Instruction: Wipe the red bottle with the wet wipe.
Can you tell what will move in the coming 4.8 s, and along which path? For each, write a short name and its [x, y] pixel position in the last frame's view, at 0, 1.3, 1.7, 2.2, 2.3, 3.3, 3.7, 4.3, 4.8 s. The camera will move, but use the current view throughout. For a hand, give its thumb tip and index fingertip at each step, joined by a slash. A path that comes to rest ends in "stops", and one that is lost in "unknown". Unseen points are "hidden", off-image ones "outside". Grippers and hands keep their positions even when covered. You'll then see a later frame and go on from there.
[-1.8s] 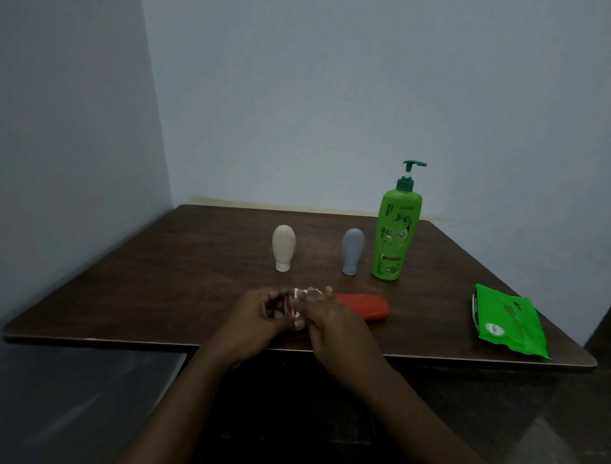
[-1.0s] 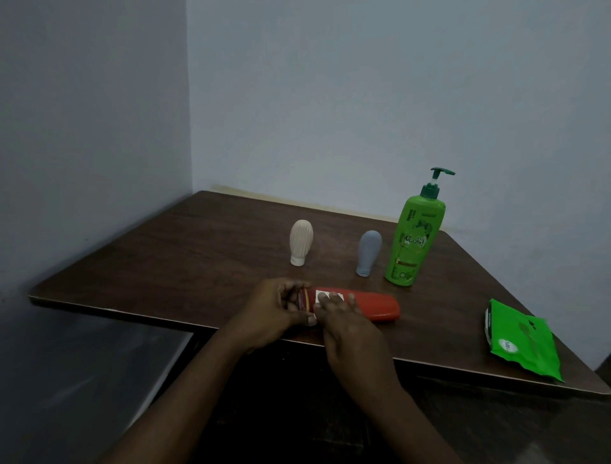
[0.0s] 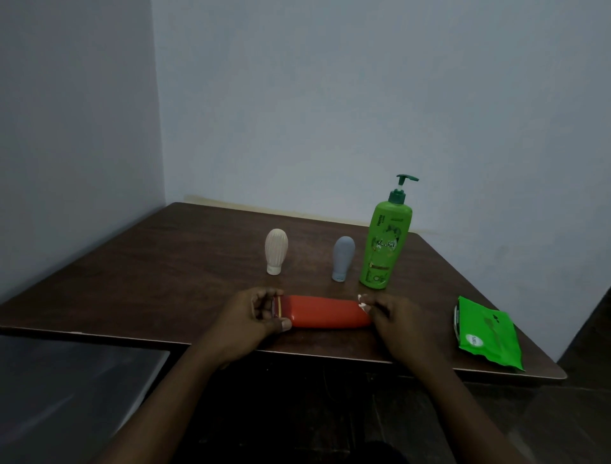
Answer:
red shampoo bottle: [325, 312] [321, 311] [333, 306] [331, 299] [335, 295] [388, 347] [386, 350] [384, 351] [397, 312]
white wet wipe: [364, 304] [337, 297] [306, 305] [373, 300] [382, 294] [391, 298] [391, 293] [389, 296] [412, 284]
left hand: [289, 326]/[287, 295] [285, 338]/[288, 295] [285, 334]/[288, 295] [299, 311]/[301, 267] [314, 300]/[316, 253] [403, 315]/[358, 207] [401, 318]/[352, 207] [403, 319]/[356, 208] [435, 321]/[371, 216]
right hand: [367, 306]/[358, 296] [339, 300]/[332, 297] [317, 327]/[300, 302] [386, 289]/[378, 284] [398, 282]/[389, 278] [408, 306]/[391, 284] [404, 304]/[389, 284] [398, 296]/[384, 273] [414, 313]/[410, 279]

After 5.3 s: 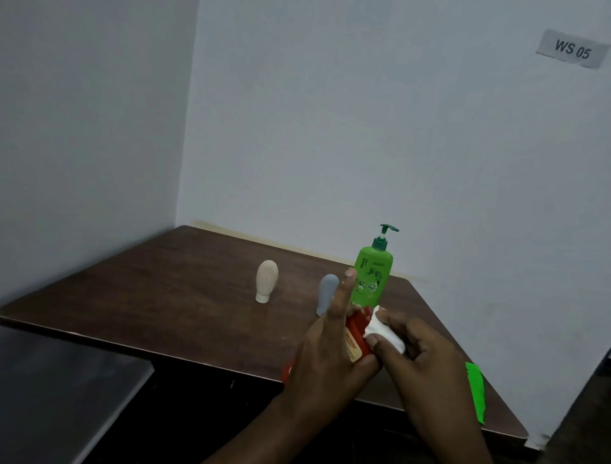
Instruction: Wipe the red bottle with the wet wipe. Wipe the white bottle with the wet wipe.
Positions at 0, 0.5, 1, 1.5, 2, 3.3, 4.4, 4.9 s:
red shampoo bottle: [353, 341] [352, 333] [339, 317] [303, 304] [286, 297] [301, 268] [299, 274] [299, 274]
small white squeeze bottle: [266, 280] [266, 280] [266, 280] [266, 280] [266, 280] [266, 280] [271, 282] [292, 314]
white wet wipe: [384, 332] [383, 323] [382, 315] [368, 342] [353, 348] [353, 347] [364, 346] [362, 345]
left hand: [383, 349]/[347, 274] [382, 339]/[344, 264] [365, 327]/[308, 248] [330, 278]/[278, 215] [301, 326]/[268, 282] [305, 298]/[287, 282] [277, 305]/[241, 264] [274, 336]/[254, 268]
right hand: [370, 336]/[374, 315] [366, 318]/[372, 311] [377, 315]/[372, 308] [370, 333]/[362, 336] [357, 340]/[351, 343] [357, 340]/[350, 339] [372, 336]/[364, 334] [368, 340]/[362, 335]

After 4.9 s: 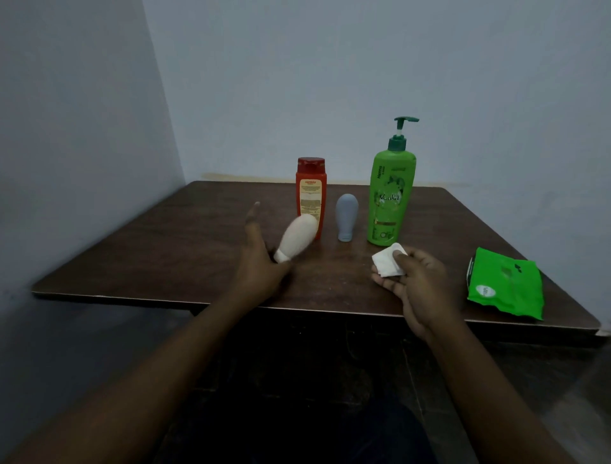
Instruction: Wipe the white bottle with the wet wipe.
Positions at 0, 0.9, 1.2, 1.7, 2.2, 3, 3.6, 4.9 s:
small white squeeze bottle: [297, 237] [296, 274] [283, 274] [298, 273] [302, 270] [301, 269] [298, 269] [300, 274]
white wet wipe: [389, 260] [348, 262] [303, 262] [321, 265] [339, 267] [326, 275] [316, 283] [348, 286]
left hand: [292, 266]/[253, 200] [298, 299]/[292, 277] [299, 294]/[291, 278] [296, 295]/[288, 276] [296, 291]/[291, 267] [296, 289]/[291, 266] [294, 282]/[292, 263] [290, 274]/[291, 265]
right hand: [395, 254]/[387, 250] [351, 267]/[344, 257] [317, 291]/[301, 266] [318, 289]/[299, 266] [348, 271]/[344, 269] [332, 277]/[332, 280] [316, 286]/[313, 282] [344, 277]/[346, 273]

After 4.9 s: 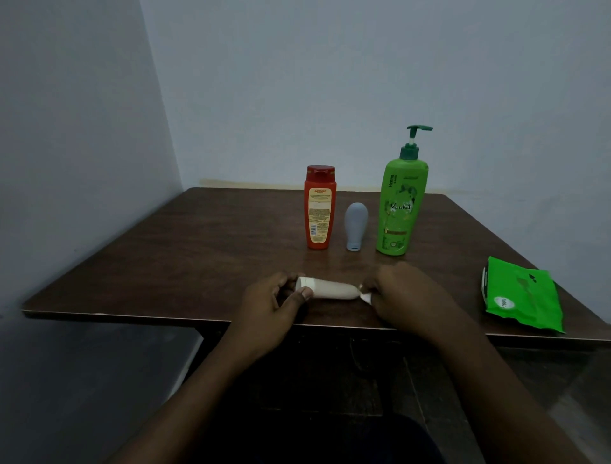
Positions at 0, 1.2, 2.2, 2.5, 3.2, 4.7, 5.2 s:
small white squeeze bottle: [328, 289] [324, 289] [303, 288] [325, 285] [311, 289] [305, 292] [318, 291]
white wet wipe: [366, 297] [332, 272] [304, 272] [344, 274] [315, 277] [309, 279] [342, 287]
left hand: [308, 286]/[307, 276] [306, 287]/[309, 283] [308, 300]/[309, 283] [308, 292]/[307, 282] [302, 298]/[307, 280] [301, 303]/[306, 281] [300, 287]/[305, 286]
right hand: [362, 287]/[363, 283] [347, 278]/[330, 260] [326, 298]/[306, 275] [355, 281]/[340, 267] [331, 297]/[310, 273] [323, 296]/[303, 273] [351, 297]/[334, 278]

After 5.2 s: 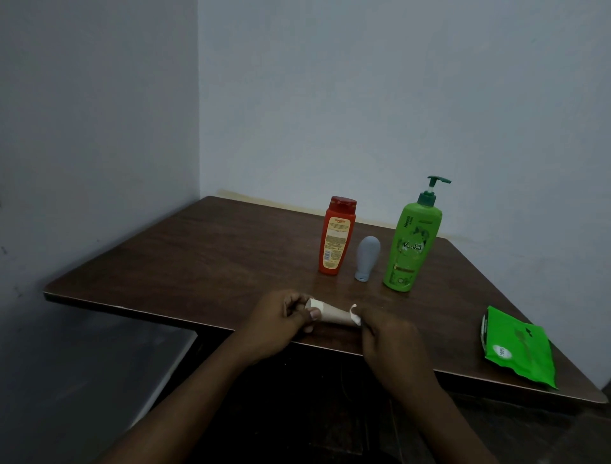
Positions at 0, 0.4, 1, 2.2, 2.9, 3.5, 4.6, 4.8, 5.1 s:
small white squeeze bottle: [333, 314] [321, 303] [332, 311] [341, 319] [338, 316] [337, 297] [344, 279] [340, 271] [331, 271]
white wet wipe: [355, 314] [327, 299] [344, 306] [356, 298] [363, 314] [365, 296] [358, 244] [333, 270] [367, 255]
left hand: [317, 308]/[321, 308] [320, 299]/[324, 311] [318, 299]/[322, 310] [317, 312]/[323, 296] [317, 320]/[316, 289] [318, 316]/[309, 296] [331, 289]/[358, 302] [329, 287]/[361, 294] [318, 269]/[342, 299]
right hand: [362, 324]/[349, 303] [334, 308]/[323, 296] [352, 316]/[346, 303] [363, 302]/[353, 286] [363, 310]/[357, 311] [369, 290]/[365, 282] [371, 267]/[362, 243] [347, 298]/[329, 278] [379, 266]/[372, 246]

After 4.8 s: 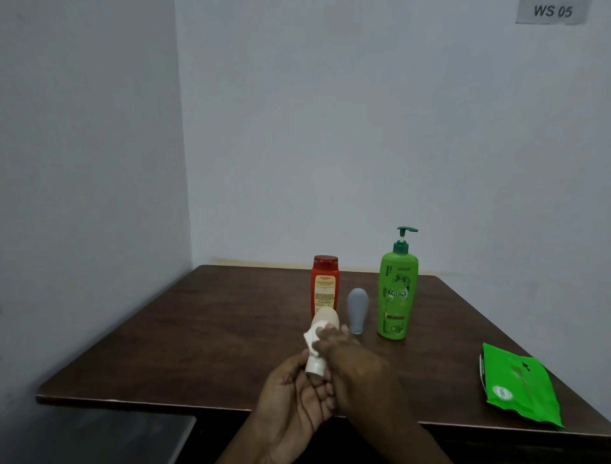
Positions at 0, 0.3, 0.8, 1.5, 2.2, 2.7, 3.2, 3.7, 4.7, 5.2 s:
small white squeeze bottle: [322, 337] [314, 338] [310, 338] [311, 350] [304, 346] [305, 338] [308, 338] [297, 336] [306, 347] [295, 344]
white wet wipe: [314, 338] [343, 318] [335, 335] [337, 329] [321, 351] [312, 362] [329, 382] [315, 359] [331, 345] [327, 370]
left hand: [313, 354]/[345, 357] [301, 338]/[328, 365] [298, 334]/[330, 352] [297, 330]/[335, 346] [299, 329]/[324, 338] [303, 328]/[317, 341] [303, 332]/[316, 334] [310, 333]/[313, 333] [308, 333]/[320, 340] [301, 336]/[301, 341]
right hand: [331, 365]/[311, 346] [355, 327]/[345, 310] [351, 335]/[340, 322] [352, 336]/[338, 322] [338, 381]/[320, 356] [335, 378]/[315, 360] [332, 372]/[319, 362] [336, 382]/[317, 360] [346, 363]/[336, 341] [345, 375]/[332, 358]

